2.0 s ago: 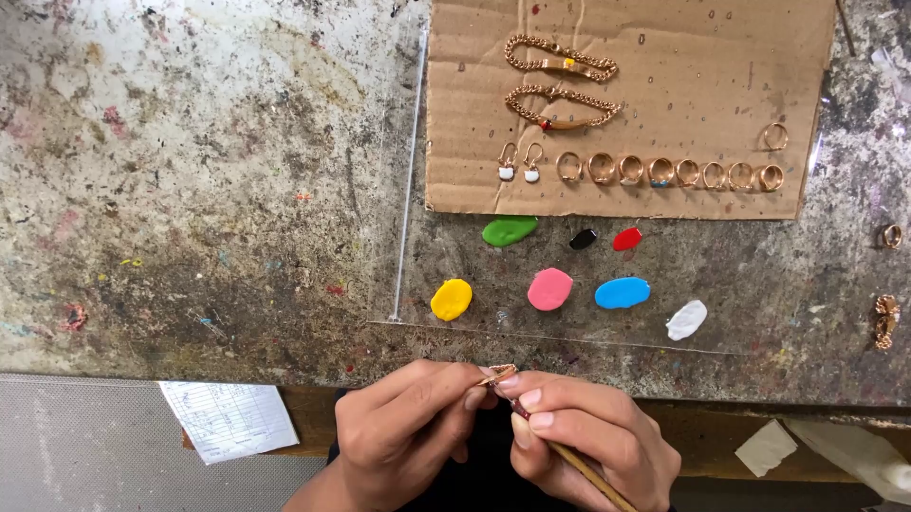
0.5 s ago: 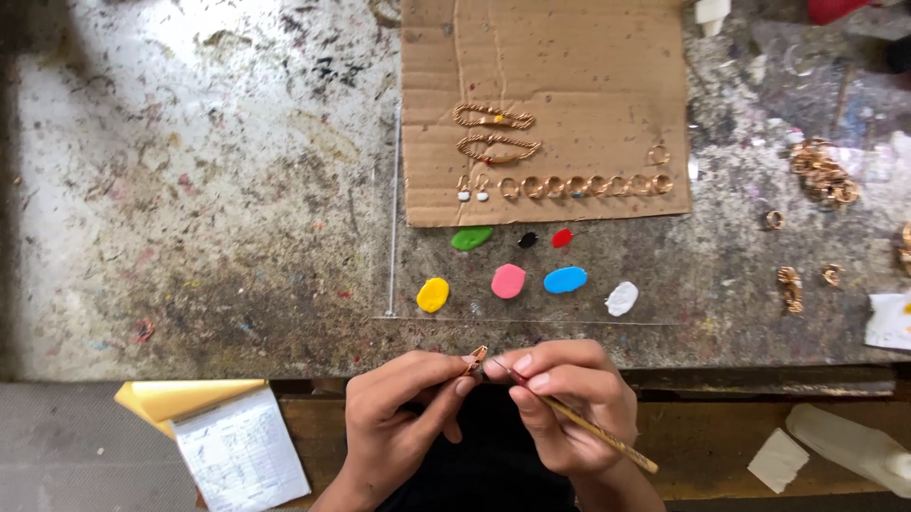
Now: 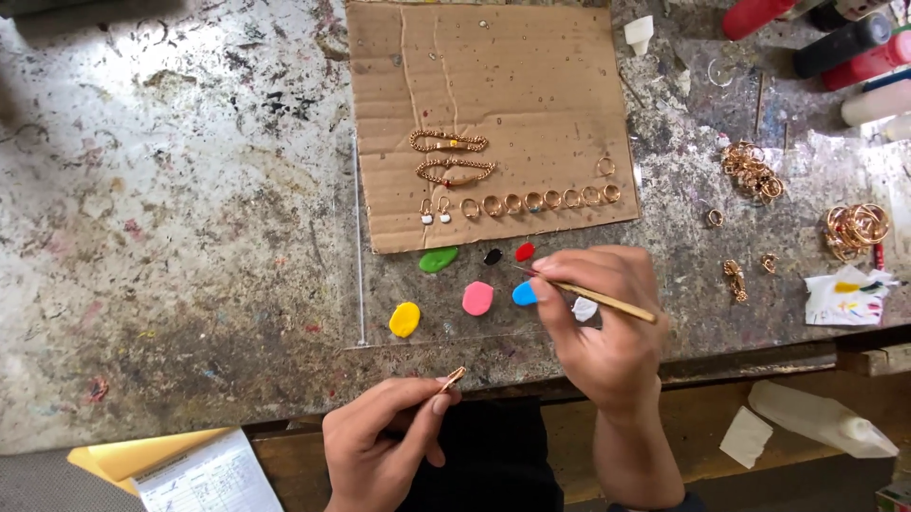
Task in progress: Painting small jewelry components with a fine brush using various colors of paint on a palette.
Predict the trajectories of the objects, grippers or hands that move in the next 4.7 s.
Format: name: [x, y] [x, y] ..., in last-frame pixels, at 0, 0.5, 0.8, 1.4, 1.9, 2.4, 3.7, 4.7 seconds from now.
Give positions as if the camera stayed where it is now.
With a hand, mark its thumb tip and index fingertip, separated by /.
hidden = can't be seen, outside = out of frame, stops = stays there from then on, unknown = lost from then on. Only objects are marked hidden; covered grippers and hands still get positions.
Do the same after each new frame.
fine wooden-handled brush: [591, 294] [565, 284] [564, 284] [540, 421] [520, 411] [506, 406] stops
small gold jewelry piece: [451, 380] [448, 374] [449, 373] [445, 364] stops
left hand: [442, 398]/[448, 391] [436, 391]/[443, 379] [435, 391]/[441, 380] [435, 385]/[436, 373] [436, 384]/[435, 371] stops
right hand: [534, 284]/[547, 273] [513, 271]/[524, 266] [509, 270]/[521, 265] [471, 391]/[481, 404] [467, 384]/[479, 382] [463, 382]/[473, 382] stops

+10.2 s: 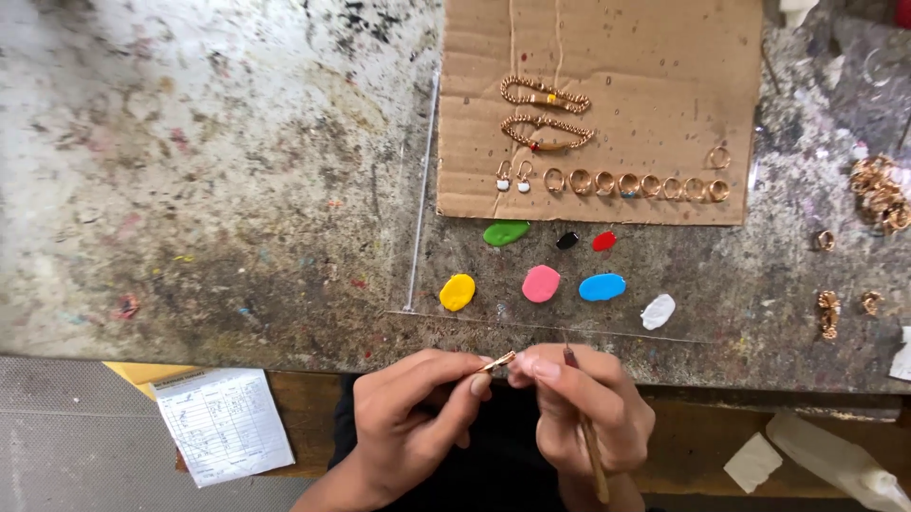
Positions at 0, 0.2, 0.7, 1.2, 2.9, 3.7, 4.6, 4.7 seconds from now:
fine wooden-handled brush: [585, 421] [566, 420] [578, 446] [568, 429] outside [630, 486] [671, 264] [667, 262]
small gold jewelry piece: [497, 363] [493, 371] [494, 406] [496, 406] hidden [552, 428] [489, 379] [487, 376]
left hand: [481, 378]/[489, 371] [478, 383]/[489, 380] [479, 402]/[491, 412] [480, 408]/[490, 419] outside/[467, 505] [548, 450]/[553, 464] [468, 393]/[486, 391] [465, 388]/[486, 385]
right hand: [544, 377]/[542, 366] [515, 372]/[529, 372] [525, 427]/[522, 394] [509, 415]/[524, 366] [660, 476]/[672, 472] [579, 446]/[601, 453] [608, 249]/[620, 245] [604, 249]/[618, 243]

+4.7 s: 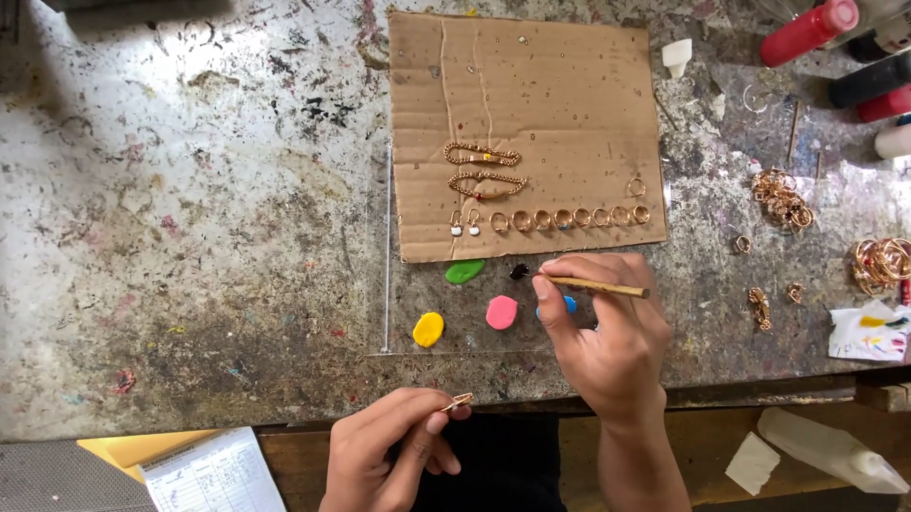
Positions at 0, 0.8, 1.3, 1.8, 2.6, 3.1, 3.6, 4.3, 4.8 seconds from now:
fine wooden-handled brush: [591, 283] [543, 437] [536, 431] [530, 429] [525, 427] [523, 428] stops
small gold jewelry piece: [458, 402] [455, 381] stops
left hand: [439, 416]/[458, 411] [441, 400]/[456, 390] [443, 400]/[456, 384] stops
right hand: [540, 278]/[550, 271] [487, 409]/[497, 410] [487, 404]/[496, 404] [483, 405]/[494, 403] stops

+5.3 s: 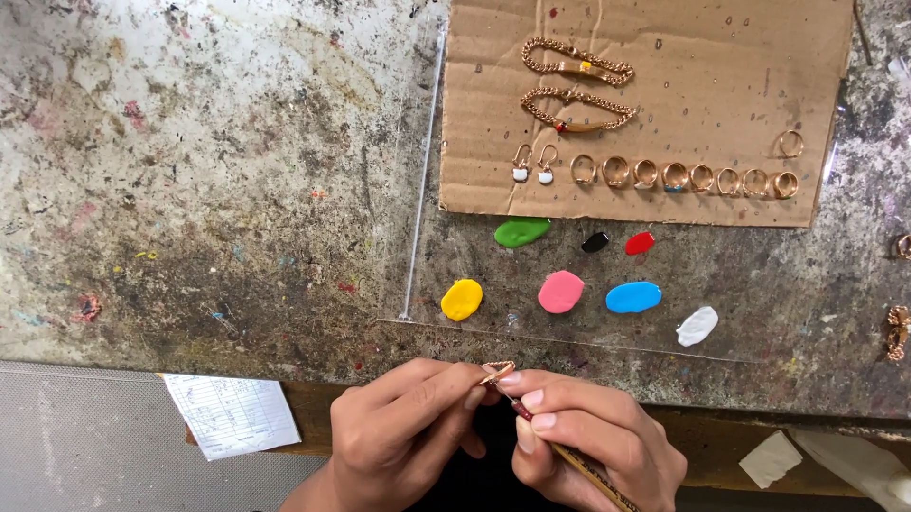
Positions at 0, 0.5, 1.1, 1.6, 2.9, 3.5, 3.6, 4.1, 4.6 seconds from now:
fine wooden-handled brush: [572, 458] [574, 457] [574, 456] [586, 472] [724, 320] [611, 470] [607, 466] [578, 444] [574, 439]
right hand: [521, 422]/[537, 421] [522, 422]/[539, 419] [521, 422]/[538, 421] [536, 438]/[556, 432] [648, 281]/[661, 276] [536, 415]/[553, 422] [534, 409]/[552, 412] [525, 404]/[539, 407] [523, 403]/[540, 404]

